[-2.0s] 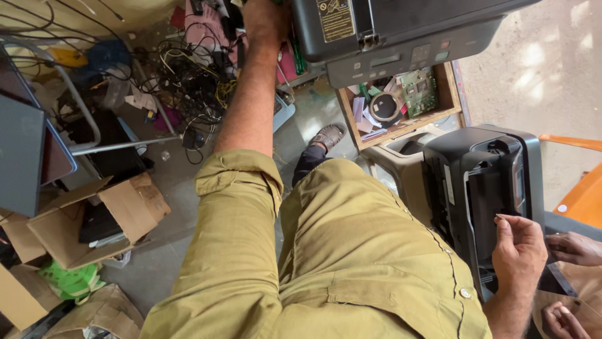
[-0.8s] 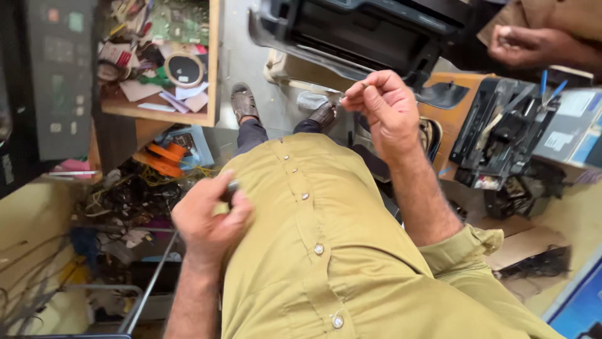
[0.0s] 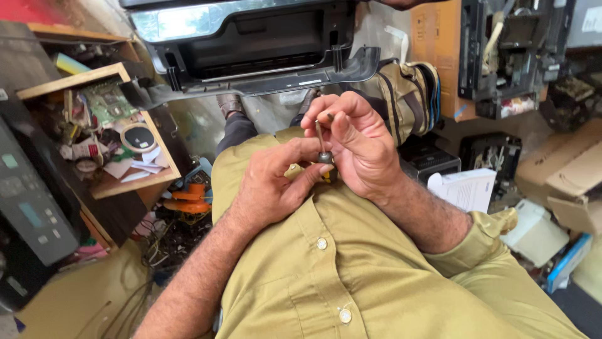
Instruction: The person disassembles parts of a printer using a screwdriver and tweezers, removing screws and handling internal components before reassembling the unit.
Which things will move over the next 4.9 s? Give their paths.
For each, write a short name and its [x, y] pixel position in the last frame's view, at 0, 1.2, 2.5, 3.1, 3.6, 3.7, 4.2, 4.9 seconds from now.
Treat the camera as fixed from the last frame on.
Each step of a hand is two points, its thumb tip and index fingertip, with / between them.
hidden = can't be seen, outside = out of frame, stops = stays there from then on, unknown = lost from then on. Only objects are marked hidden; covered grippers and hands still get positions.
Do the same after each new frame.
grey and yellow screwdriver handle: [325, 168] [321, 165] [316, 159] [300, 145] [271, 140] [277, 146] [255, 148] [243, 150]
metal screwdriver shaft: [320, 137] [324, 136] [325, 143] [302, 120] [285, 102] [313, 75] [312, 54] [282, 115]
left hand: [325, 170]/[323, 151] [320, 172]/[317, 147] [307, 166]/[315, 151] [305, 159]/[301, 133] [286, 157]/[272, 132] [285, 157]/[275, 134] [268, 159]/[251, 139] [265, 154]/[252, 133]
right hand: [343, 117]/[328, 120] [337, 125]/[326, 130] [347, 128]/[332, 135] [362, 96]/[346, 88] [280, 111]/[282, 109] [304, 84]/[310, 93] [320, 45]/[310, 47] [300, 102]/[282, 101]

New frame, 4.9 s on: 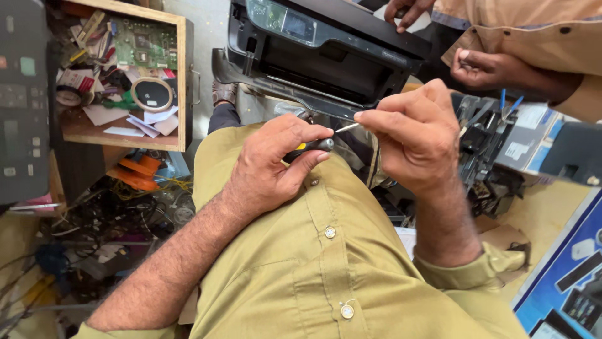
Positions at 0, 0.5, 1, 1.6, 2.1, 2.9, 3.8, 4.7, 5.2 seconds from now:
grey and yellow screwdriver handle: [309, 147] [310, 148] [310, 141] [315, 143] [323, 134] [239, 164] [254, 126] [399, 115] [391, 92]
metal screwdriver shaft: [352, 126] [349, 136] [359, 130] [348, 127] hidden hidden [235, 87] [374, 96] [376, 80]
black printer with open front flap: [320, 52] [320, 52] [320, 52] [320, 52] [320, 52] [320, 52] [320, 52] [291, 70] [303, 67]
left hand: [325, 156]/[326, 134] [326, 155]/[329, 131] [323, 147]/[320, 133] [316, 149]/[322, 137] [317, 139]/[329, 130] [221, 144]/[246, 136] [79, 123]/[62, 115] [252, 78]/[238, 21] [242, 78]/[243, 22]
right hand: [369, 120]/[361, 114] [369, 135]/[356, 127] [361, 143]/[381, 92] [345, 129]/[353, 128] [336, 122]/[336, 126] [249, 178]/[234, 143] [250, 138]/[243, 114] [391, 113]/[397, 103] [385, 92]/[391, 85]

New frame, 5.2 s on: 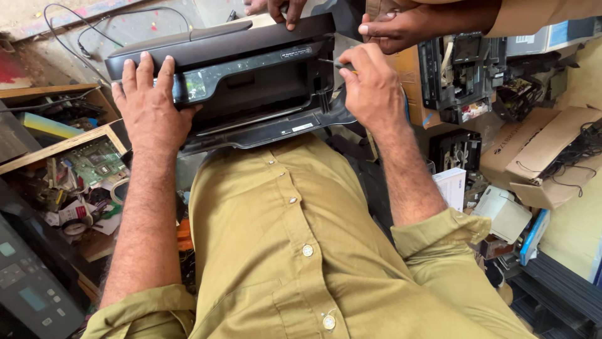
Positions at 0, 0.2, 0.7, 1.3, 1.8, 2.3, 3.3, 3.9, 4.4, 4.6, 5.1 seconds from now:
grey and yellow screwdriver handle: [348, 67] [340, 63] [325, 51] hidden hidden hidden hidden hidden hidden [344, 52] hidden
black printer with open front flap: [240, 83] [240, 82] [233, 80] [217, 82] [202, 96] [190, 104] [218, 53] [223, 73] [231, 84] stops
left hand: [196, 112]/[168, 57] [194, 112]/[167, 57] [188, 110]/[159, 56] [182, 99]/[155, 46] [180, 102]/[155, 49] [174, 112]/[151, 62] [187, 64]/outside [188, 106]/[149, 43] [192, 108]/[158, 45] [193, 109]/[159, 45] [191, 105]/[156, 39]
right hand: [342, 70]/[344, 59] [336, 66]/[337, 56] [322, 57]/[333, 45] [312, 62]/[323, 44] [311, 65]/[317, 50] [318, 55]/[316, 46] [340, 3]/outside [339, 27]/[337, 3] [337, 68]/[345, 28] [355, 57]/[341, 34] [346, 47]/[345, 33]

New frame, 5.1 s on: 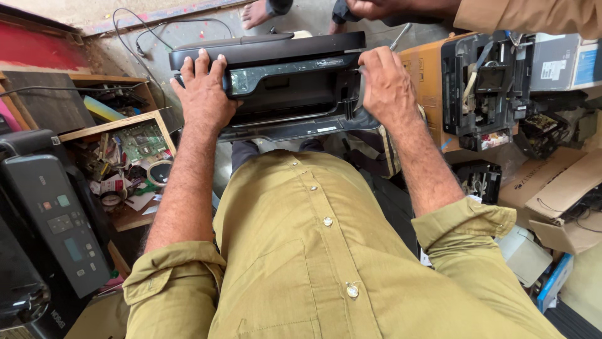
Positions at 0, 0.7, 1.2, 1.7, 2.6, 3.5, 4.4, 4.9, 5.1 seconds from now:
left hand: [238, 108]/[222, 58] [236, 108]/[220, 58] [235, 105]/[218, 55] [235, 103]/[217, 52] [237, 101]/[220, 49] [237, 98]/[220, 45] [236, 96]/[220, 42] stops
right hand: [361, 70]/[361, 60] [355, 85]/[358, 63] [367, 74]/[356, 59] [359, 69]/[359, 58] [368, 71]/[368, 64] [359, 81]/[359, 60] [354, 75]/[365, 58] [369, 79]/[364, 56] [374, 71]/[360, 55]

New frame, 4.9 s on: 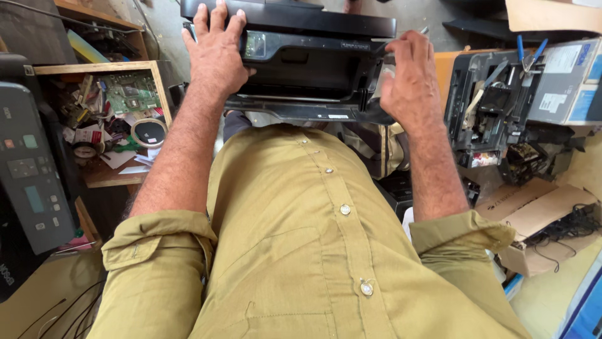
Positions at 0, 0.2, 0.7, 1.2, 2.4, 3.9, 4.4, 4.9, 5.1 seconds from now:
grey and yellow screwdriver handle: [388, 59] [387, 60] [385, 61] [387, 57] [399, 57] [385, 62] [384, 59] [292, 133] [316, 147]
metal screwdriver shaft: hidden hidden hidden hidden hidden [338, 51] [337, 49] [254, 145] [287, 151]
black printer with open front flap: [290, 62] [289, 63] [288, 62] [287, 63] [290, 56] [294, 39] [292, 40] [259, 110] [259, 110]
left hand: [249, 76]/[241, 14] [249, 75]/[240, 13] [250, 73]/[242, 14] [249, 72]/[240, 14] [248, 70]/[238, 10] [234, 30]/outside [243, 31]/outside [258, 159]/[236, 134] [300, 166]/[293, 141]
right hand: [393, 77]/[392, 52] [398, 70]/[387, 50] [390, 59]/[392, 52] [381, 63]/[390, 52] [401, 62]/[400, 53] [376, 64]/[380, 55] [378, 63]/[382, 53] [293, 133]/[286, 126] [323, 146]/[315, 140]

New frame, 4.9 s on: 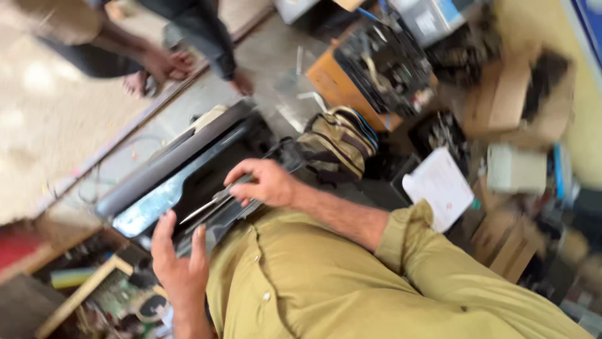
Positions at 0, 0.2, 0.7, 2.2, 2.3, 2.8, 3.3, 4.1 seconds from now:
grey and yellow screwdriver handle: [232, 188] [256, 195] [295, 157] hidden hidden [229, 77] [216, 77] [219, 67]
metal screwdriver shaft: [197, 212] [226, 210] [262, 142] hidden hidden [236, 60] [223, 61] [223, 49]
black printer with open front flap: [193, 179] [193, 179] [193, 179] [266, 179] [267, 170] [249, 107] [216, 118] [211, 117]
metal tweezers: hidden hidden hidden hidden [516, 73] [391, 92] [299, 96] [296, 83]
left hand: [200, 226]/[170, 212] [241, 220]/[230, 197] [283, 143]/[291, 144] [258, 150]/[240, 145] [264, 142]/[246, 139] [259, 89]/[231, 78] [243, 94]/[215, 83] [243, 82]/[217, 73]
right hand: [232, 189]/[227, 183] [262, 193]/[255, 188] [302, 161]/[296, 154] [503, 70]/[503, 70] [508, 78]/[507, 78] [403, 99]/[398, 89] [308, 98]/[311, 92] [306, 82]/[311, 85]

